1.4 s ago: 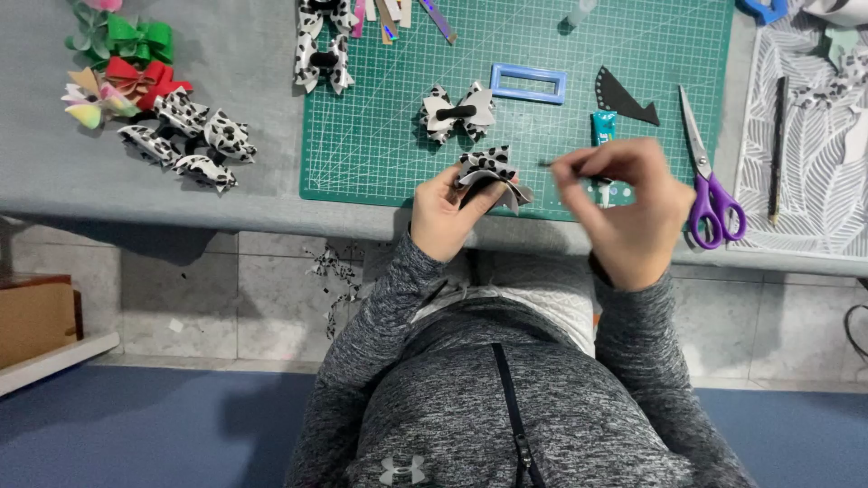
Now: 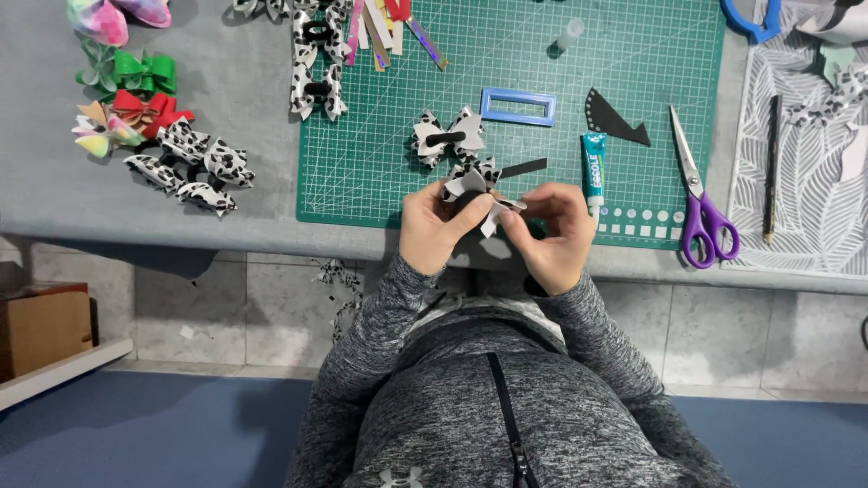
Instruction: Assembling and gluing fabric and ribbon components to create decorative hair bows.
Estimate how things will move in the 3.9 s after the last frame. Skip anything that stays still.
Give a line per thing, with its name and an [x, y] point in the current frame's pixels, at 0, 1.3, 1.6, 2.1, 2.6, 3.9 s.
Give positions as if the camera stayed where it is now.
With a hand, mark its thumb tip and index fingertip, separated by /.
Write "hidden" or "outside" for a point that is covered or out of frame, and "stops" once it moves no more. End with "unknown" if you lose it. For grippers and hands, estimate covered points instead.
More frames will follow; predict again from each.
cow-print bow with black hair tie: [477, 192] [501, 213] [488, 210] [473, 195] stops
left hand: [485, 201]/[488, 191] [512, 233]/[502, 215] [496, 219]/[502, 203] [480, 203]/[484, 191] stops
right hand: [506, 216]/[534, 193] [521, 178]/[521, 183] [557, 190]/[549, 186] [536, 206]/[541, 210] [528, 208]/[537, 206] [576, 199]/[555, 237]

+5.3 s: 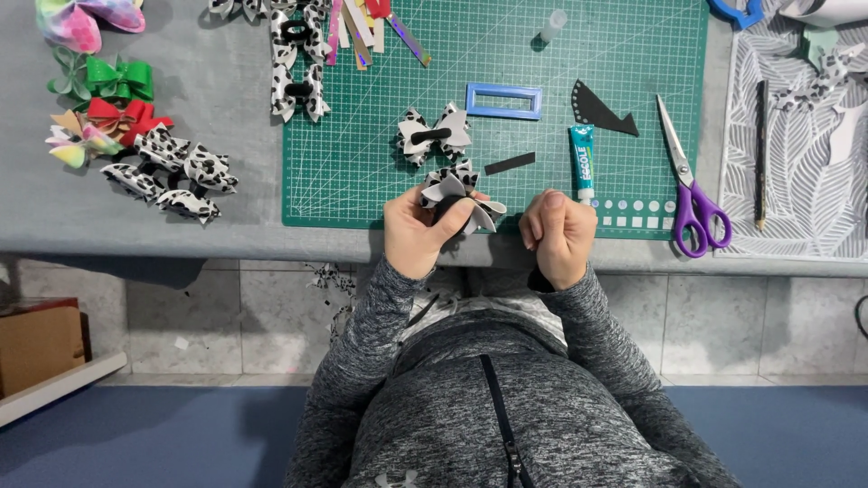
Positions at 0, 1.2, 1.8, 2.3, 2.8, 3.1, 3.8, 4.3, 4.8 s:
left hand: [467, 204]/[472, 193] [467, 206]/[471, 195] [468, 205]/[472, 194] [468, 203]/[473, 194] [466, 200]/[476, 189] [464, 197]/[475, 192] [463, 195]/[473, 188] [464, 197]/[470, 174] [473, 209]/[472, 178]
right hand: [555, 194]/[539, 231] [556, 197]/[539, 234] [553, 195]/[538, 233] [553, 195]/[538, 232] [549, 196]/[536, 233] [549, 194]/[535, 233] [543, 195]/[532, 230] [473, 215]/[495, 180] [490, 208]/[513, 184]

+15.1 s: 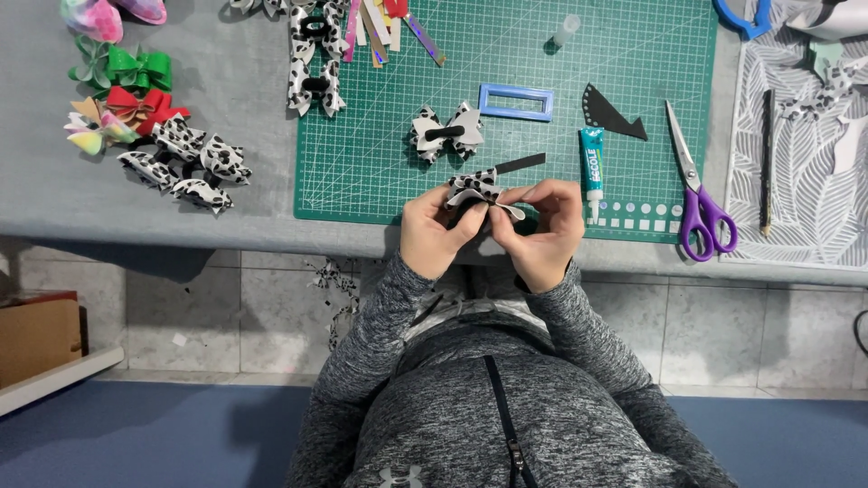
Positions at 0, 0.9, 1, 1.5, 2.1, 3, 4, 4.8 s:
cow-print bow with black hair tie: [480, 191] [481, 191] [481, 191] [481, 190] [481, 190] [484, 194] [476, 215] [392, 151]
left hand: [481, 209]/[479, 199] [483, 208]/[481, 196] [483, 209]/[482, 195] [483, 207]/[480, 200] [482, 208]/[481, 197] [472, 216]/[467, 170] [454, 217]/[440, 163] [370, 152]/[371, 126]
right hand: [493, 212]/[532, 193] [494, 211]/[533, 193] [494, 211]/[533, 193] [495, 211]/[533, 191] [494, 211]/[533, 193] [505, 210]/[541, 191] [502, 222]/[526, 154] [491, 228]/[518, 169]

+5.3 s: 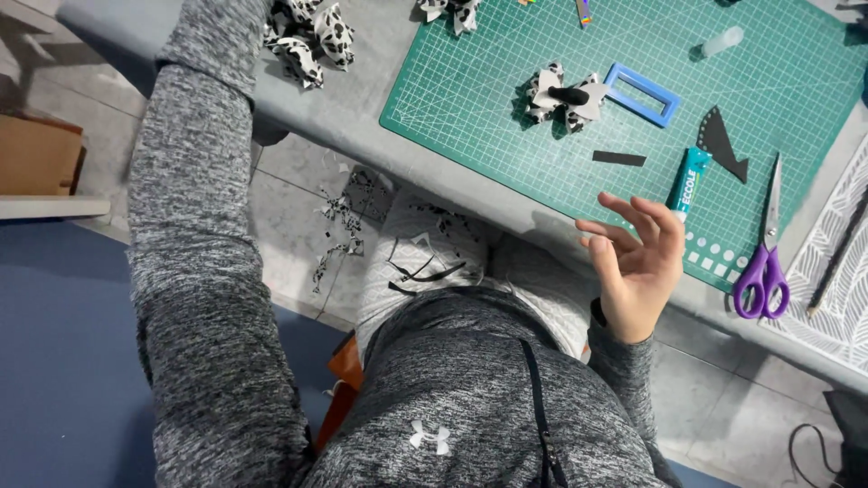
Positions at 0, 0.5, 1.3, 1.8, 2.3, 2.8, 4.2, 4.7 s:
short black ribbon strip: [618, 159] [618, 159] [592, 178] [602, 192] [595, 218] [598, 213] [604, 228] [604, 228]
teal glue tube: [689, 186] [689, 186] [689, 186] [689, 186] [689, 186] [673, 200] [699, 233] [698, 234]
right hand: [593, 237]/[638, 201] [658, 238]/[679, 235] [633, 193]/[653, 178] [621, 196]/[632, 185] [622, 204]/[658, 176] [669, 200]/[681, 184] [765, 254]/[748, 244] [762, 255]/[750, 243]

